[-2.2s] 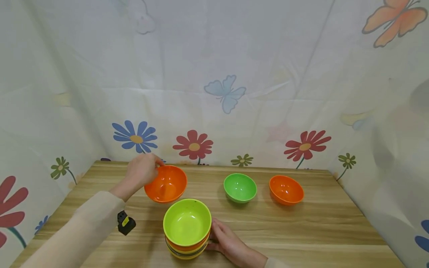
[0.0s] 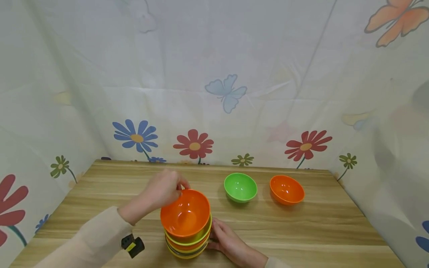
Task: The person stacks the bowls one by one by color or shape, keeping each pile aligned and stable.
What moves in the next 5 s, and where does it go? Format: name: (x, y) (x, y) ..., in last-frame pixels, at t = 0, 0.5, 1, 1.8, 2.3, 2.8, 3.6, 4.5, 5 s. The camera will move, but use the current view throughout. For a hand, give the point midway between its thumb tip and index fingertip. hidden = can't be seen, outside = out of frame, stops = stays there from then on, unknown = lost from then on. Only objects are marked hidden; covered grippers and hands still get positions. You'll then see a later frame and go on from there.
left hand: (188, 189) (190, 192) (191, 194) (191, 195) (192, 195) (192, 195) (182, 188) (173, 204) (175, 214)

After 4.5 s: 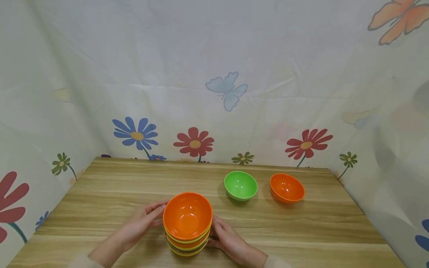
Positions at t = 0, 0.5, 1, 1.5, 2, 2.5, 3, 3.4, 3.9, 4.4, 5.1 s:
left hand: (173, 201) (175, 211) stops
right hand: (209, 214) (209, 214) (210, 214) (209, 214) (209, 214) (210, 214) (214, 212) (216, 205) (221, 197) (230, 186) (244, 175)

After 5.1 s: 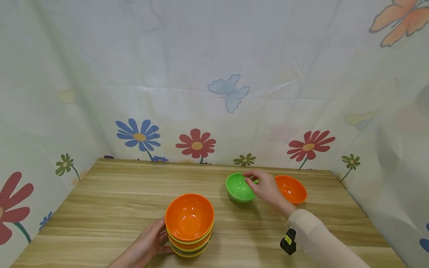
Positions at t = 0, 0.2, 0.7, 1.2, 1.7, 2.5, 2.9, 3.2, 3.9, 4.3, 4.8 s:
right hand: (246, 176) (250, 174) (256, 173) (257, 176) (257, 180) (258, 181) (258, 182) (257, 181) (257, 181) (257, 181) (254, 180)

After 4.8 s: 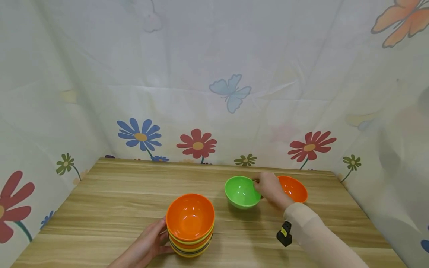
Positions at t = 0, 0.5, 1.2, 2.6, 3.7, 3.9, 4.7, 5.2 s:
green plastic bowl: (243, 193) (242, 191) (241, 187) (217, 183) (193, 208) (192, 209) (191, 213) (191, 213)
right hand: (255, 180) (253, 176) (249, 171) (224, 163) (203, 183) (202, 184) (200, 187) (200, 188)

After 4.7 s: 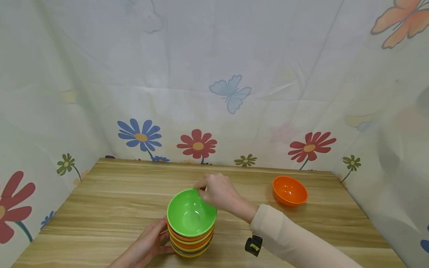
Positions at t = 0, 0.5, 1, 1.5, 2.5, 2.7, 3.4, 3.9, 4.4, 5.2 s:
right hand: (201, 187) (200, 188) (200, 189) (200, 190) (206, 187) (212, 188) (239, 185) (256, 177) (274, 176) (295, 181)

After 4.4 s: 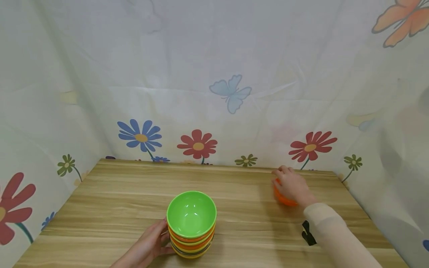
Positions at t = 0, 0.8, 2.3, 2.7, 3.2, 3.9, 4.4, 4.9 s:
orange plastic bowl: (285, 197) (285, 197) (289, 191) (289, 191) (286, 191) (277, 192) (269, 192) (265, 186)
right hand: (274, 176) (296, 181) (305, 187) (305, 188) (302, 186) (290, 183) (278, 181) (272, 173)

